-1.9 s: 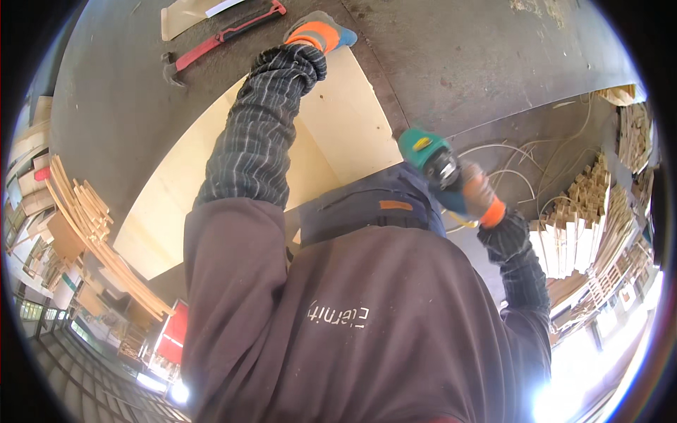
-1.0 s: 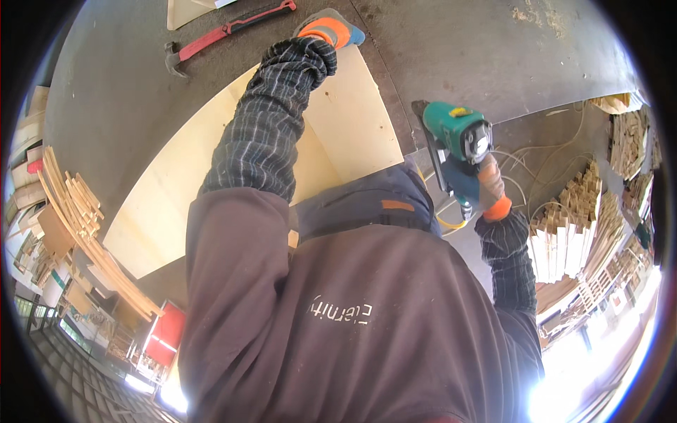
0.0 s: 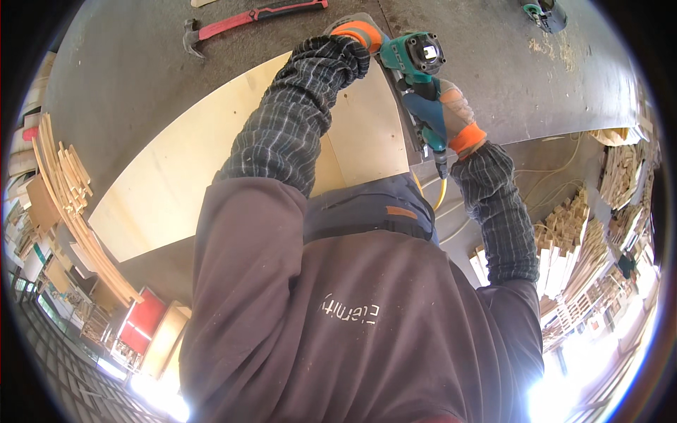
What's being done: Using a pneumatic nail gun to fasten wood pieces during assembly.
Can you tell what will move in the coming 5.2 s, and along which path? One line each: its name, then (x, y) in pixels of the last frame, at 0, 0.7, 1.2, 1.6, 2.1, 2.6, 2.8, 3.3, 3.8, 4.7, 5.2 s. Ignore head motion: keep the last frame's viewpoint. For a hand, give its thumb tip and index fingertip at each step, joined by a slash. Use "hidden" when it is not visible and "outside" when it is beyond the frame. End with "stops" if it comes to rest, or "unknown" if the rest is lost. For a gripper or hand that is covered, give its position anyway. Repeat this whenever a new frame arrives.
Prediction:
teal pneumatic nail gun: (417, 79) (418, 124) (437, 163) (449, 166) (487, 65) (462, 46) (470, 65) stops
plywood panel with a curved edge: (249, 143) (249, 143) (249, 143) (249, 143) (249, 143) (218, 150) (216, 154) (191, 159) (180, 164) (138, 220) (138, 220)
left hand: (369, 39)/(363, 37) (370, 37)/(355, 34) (386, 42)/(372, 37) (375, 35)/(362, 33) (372, 23)/(344, 6) (286, 181)/(285, 182) (283, 166)/(295, 167) (283, 161)/(294, 168) (295, 225)/(297, 223) (357, 255)/(362, 255) (328, 254)/(333, 248)
right hand: (413, 99)/(413, 96) (415, 142)/(418, 135) (424, 178)/(425, 171) (435, 179)/(436, 173) (481, 78)/(486, 80) (458, 57)/(459, 55) (414, 122)/(417, 99) (408, 96)/(410, 85) (374, 116)/(379, 84) (176, 216)/(157, 212) (174, 230)/(159, 231)

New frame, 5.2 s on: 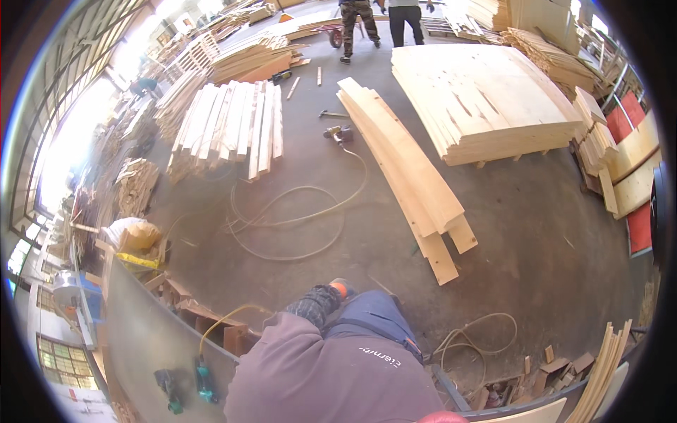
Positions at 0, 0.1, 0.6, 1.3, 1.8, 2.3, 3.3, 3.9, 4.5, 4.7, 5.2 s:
plywood panel with a curved edge: (529, 416) (529, 416) (529, 416) (529, 416) (529, 416) (529, 416) (448, 416) (404, 392) stops
left hand: (356, 296)/(352, 296) (343, 289)/(340, 288) (379, 272)/(374, 272) (407, 275)/(406, 273) (487, 314)/(485, 313) (494, 383)/(488, 383) (484, 396)/(484, 392) (593, 364)/(600, 361) (593, 373)/(594, 374) (579, 392)/(579, 395) outside
right hand: (474, 400)/(487, 409) (473, 400)/(486, 410) (451, 410)/(460, 422) (445, 416)/outside (449, 418)/outside outside outside outside outside outside unknown

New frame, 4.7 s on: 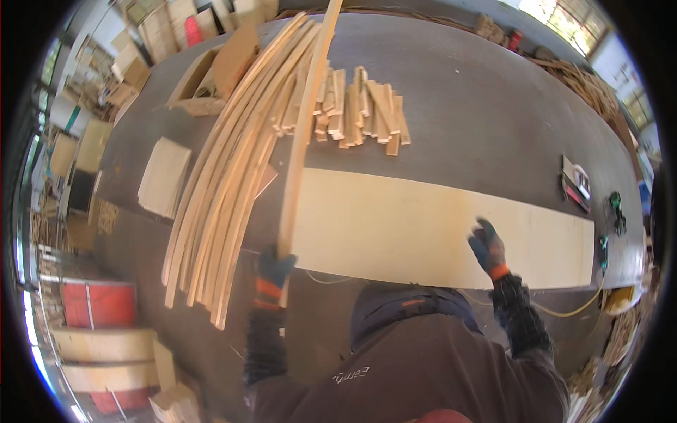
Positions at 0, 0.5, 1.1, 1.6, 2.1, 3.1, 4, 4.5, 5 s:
long curved wooden strip: (307, 111) (417, 85) (442, 239) (466, 222) (456, 193) (480, 206) (479, 214) (475, 213) (457, 203)
left hand: (292, 254)/(286, 244) (478, 220)/(474, 193) (468, 188)/(470, 186) (504, 215)/(505, 219) (473, 190)/(469, 176) (462, 189)/(462, 177) (461, 187)/(460, 182) (463, 192)/(460, 186) (454, 188)/(449, 183)
right hand: (475, 239)/(483, 221) (497, 160)/(494, 142) (543, 264)/(544, 252) (550, 241)/(549, 226) (548, 210)/(548, 200) (546, 207)/(548, 197) (542, 205)/(540, 201) (542, 209)/(542, 205) (546, 209)/(547, 201)

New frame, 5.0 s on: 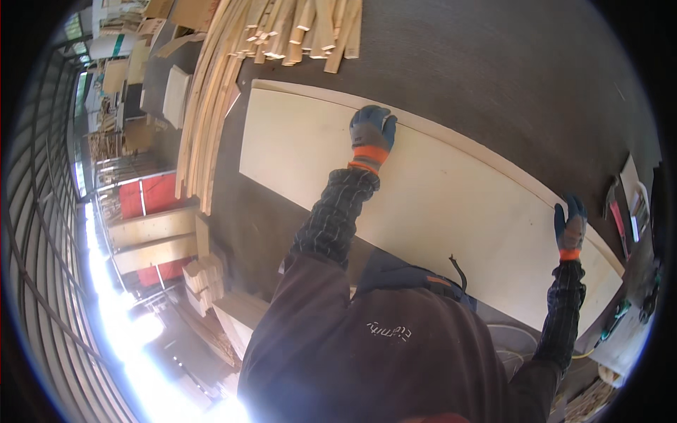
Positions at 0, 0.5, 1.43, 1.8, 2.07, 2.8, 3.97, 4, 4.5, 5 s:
plywood panel with a curved edge: (423, 206) (423, 206) (423, 206) (479, 226) (464, 222) (461, 213) (522, 243) (521, 243) (484, 213) (464, 213)
long curved wooden strip: (450, 135) (476, 145) (480, 156) (485, 158) (485, 158) hidden hidden hidden hidden hidden
left hand: (400, 119)/(394, 111) (419, 137)/(419, 128) (480, 171)/(483, 160) (500, 172)/(500, 163) (494, 174)/(486, 169) (500, 156)/(499, 144) (466, 147)/(459, 135) (465, 147)/(458, 135) (479, 157)/(472, 144) (479, 154)/(470, 144)
right hand: (563, 207)/(569, 196) (541, 209)/(548, 196) (605, 249)/(604, 251) (619, 275)/(618, 283) (633, 269)/(637, 265) (630, 255)/(636, 250) (620, 264)/(618, 272) (620, 264)/(618, 273) (610, 229)/(609, 231) (610, 222)/(608, 221)

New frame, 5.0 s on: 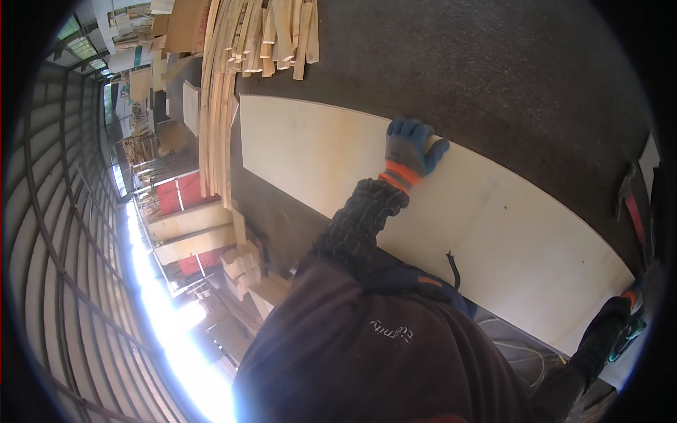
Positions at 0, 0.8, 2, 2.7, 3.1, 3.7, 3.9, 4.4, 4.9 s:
plywood panel with a curved edge: (428, 209) (523, 249) (554, 276) (551, 275) (552, 278) (550, 279) (550, 279) (552, 280) (556, 280)
left hand: (446, 143)/(434, 133) (443, 135)/(436, 128) (619, 264)/(620, 254) (618, 263)/(620, 254) (616, 265)/(619, 259) stops
right hand: (621, 227)/(620, 224) (641, 275)/(638, 282) (614, 303)/(624, 301) (614, 304)/(624, 299) (618, 300)/(626, 292) stops

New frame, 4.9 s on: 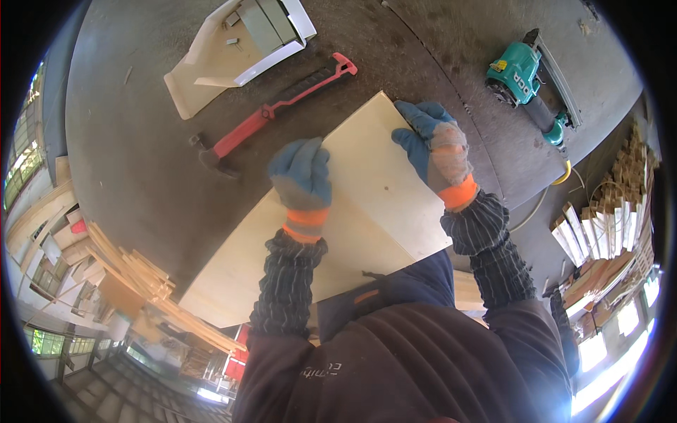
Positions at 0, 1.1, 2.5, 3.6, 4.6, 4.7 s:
teal pneumatic nail gun: (531, 87) (491, 142) (400, 254) (201, 300) (205, 294) (206, 294)
plywood panel with a curved edge: (323, 238) (226, 300) stops
left hand: (324, 153)/(322, 142) (328, 145)/(324, 139) (320, 182)/(308, 175) (197, 279)/(196, 277) stops
right hand: (403, 135)/(403, 109) (503, 188)/(492, 159) (406, 269)/(401, 237) (210, 314)/(210, 300) (213, 306)/(212, 293) (214, 307)/(213, 294)

